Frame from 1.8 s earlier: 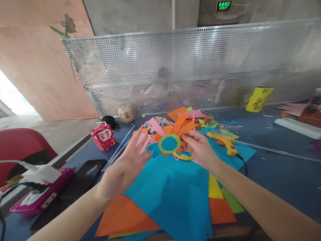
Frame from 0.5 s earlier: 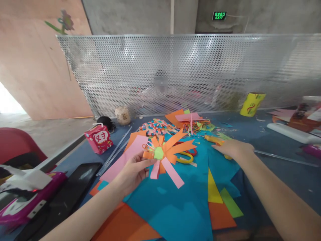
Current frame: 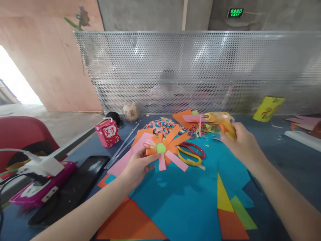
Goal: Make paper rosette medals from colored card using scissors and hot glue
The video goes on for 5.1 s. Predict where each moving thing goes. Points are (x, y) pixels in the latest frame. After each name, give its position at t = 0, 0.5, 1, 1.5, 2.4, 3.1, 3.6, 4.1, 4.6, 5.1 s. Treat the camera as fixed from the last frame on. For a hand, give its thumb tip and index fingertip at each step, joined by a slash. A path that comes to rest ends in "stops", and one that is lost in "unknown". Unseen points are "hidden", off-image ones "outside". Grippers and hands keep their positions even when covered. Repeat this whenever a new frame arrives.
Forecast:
paper rosette with orange, pink and blue petals: (161, 148) (157, 146) (156, 146) (155, 145) (153, 144) (150, 141) (155, 143) (159, 145) (168, 159) (176, 156)
yellow hot glue gun: (221, 120) (191, 137) (190, 136) (192, 134) (192, 135) (197, 131) (223, 134) (225, 142) (233, 149) (233, 149)
left hand: (162, 155)/(160, 148) (159, 152)/(156, 144) (158, 152)/(155, 144) (157, 151)/(154, 144) (155, 150)/(153, 142) (151, 148)/(150, 142) (153, 148)/(152, 146) (156, 152)/(157, 147) (161, 161)/(160, 153) (146, 148)/(142, 133)
right hand: (221, 133)/(225, 128) (199, 150)/(198, 137) (200, 150)/(197, 137) (202, 148)/(201, 134) (203, 148)/(199, 137) (204, 146)/(206, 132) (221, 139)/(232, 140) (219, 144)/(228, 135) (185, 156)/(180, 152) (187, 145)/(187, 137)

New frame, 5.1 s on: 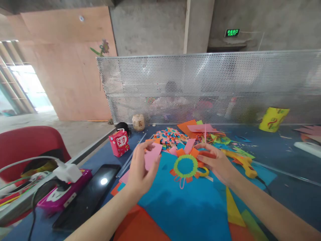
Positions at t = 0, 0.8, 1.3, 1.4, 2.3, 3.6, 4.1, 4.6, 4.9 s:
paper rosette with orange, pink and blue petals: (186, 165) (187, 170) (188, 170) (188, 171) (185, 179) (186, 171) (192, 167) (191, 168) (192, 172)
left hand: (159, 156)/(155, 143) (177, 183)/(182, 159) (173, 189)/(189, 178) (172, 190)/(188, 181) (175, 173)/(175, 165) (180, 166)/(176, 160) (177, 186)/(178, 168) (170, 180)/(154, 144) (162, 154)/(169, 157)
right hand: (195, 155)/(195, 148) (202, 170)/(199, 164) (217, 195)/(202, 187) (216, 194)/(202, 187) (199, 174)/(197, 165) (200, 174)/(196, 165) unknown

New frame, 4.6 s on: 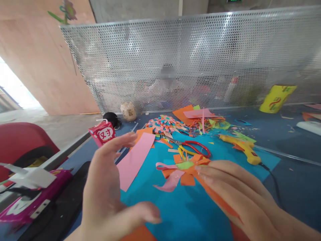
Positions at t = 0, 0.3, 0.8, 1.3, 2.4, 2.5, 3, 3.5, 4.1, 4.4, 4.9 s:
paper rosette with orange, pink and blue petals: (185, 166) (185, 172) (170, 156) (156, 147) (165, 157) (166, 157) (167, 161) (168, 163) (157, 159) (174, 187) (177, 190)
left hand: (149, 196)/(129, 139) (148, 149)/(159, 151) (161, 163)/(160, 150) (155, 157)/(148, 145) (166, 167)/(150, 157) (167, 167)/(150, 157) (170, 169)/(156, 156) (172, 172)/(161, 155) (159, 167)/(147, 153) (154, 199)/(151, 196) (162, 208)/(172, 225)
right hand: (209, 187)/(194, 181) (217, 181)/(205, 183) (202, 165)/(208, 157) (192, 163)/(187, 157) (188, 165)/(190, 165) (187, 164)/(190, 165) (187, 165)/(186, 162) (186, 165)/(186, 166) (195, 156)/(188, 150) (193, 150)/(194, 158) (203, 140)/(201, 145)

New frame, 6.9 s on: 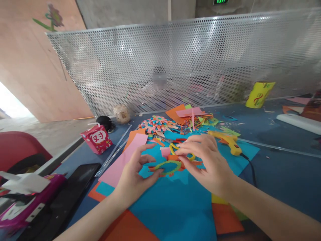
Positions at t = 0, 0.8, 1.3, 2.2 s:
paper rosette with orange, pink and blue petals: (167, 166) (161, 160) (162, 161) (167, 168)
left hand: (160, 170)/(154, 147) (156, 161)/(147, 146) (156, 162)/(147, 146) (162, 169)/(153, 150)
right hand: (184, 154)/(178, 151) (200, 130)/(197, 128) (182, 147)/(181, 145) (179, 153)/(181, 141)

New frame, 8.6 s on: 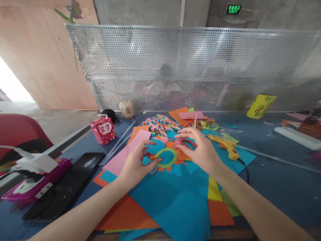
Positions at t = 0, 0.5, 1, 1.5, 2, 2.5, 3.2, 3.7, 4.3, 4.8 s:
paper rosette with orange, pink and blue petals: (166, 157) (166, 158) (158, 147) (156, 142) (153, 141) (155, 156) (151, 154) stops
left hand: (160, 158)/(156, 146) (161, 159)/(156, 146) (155, 148)/(147, 138) (151, 143)/(144, 136) (149, 142)/(142, 135) (152, 149)/(149, 143) (179, 153)/(178, 149) (167, 143)/(175, 148) (172, 154)/(175, 151) (172, 153)/(175, 150)
right hand: (178, 144)/(178, 135) (179, 143)/(178, 139) (187, 137)/(185, 139) (170, 155)/(165, 148) (175, 151)/(172, 151) (189, 136)/(189, 132) (179, 146)/(177, 143) (178, 144)/(174, 141) (176, 149)/(168, 148) (174, 149)/(173, 142)

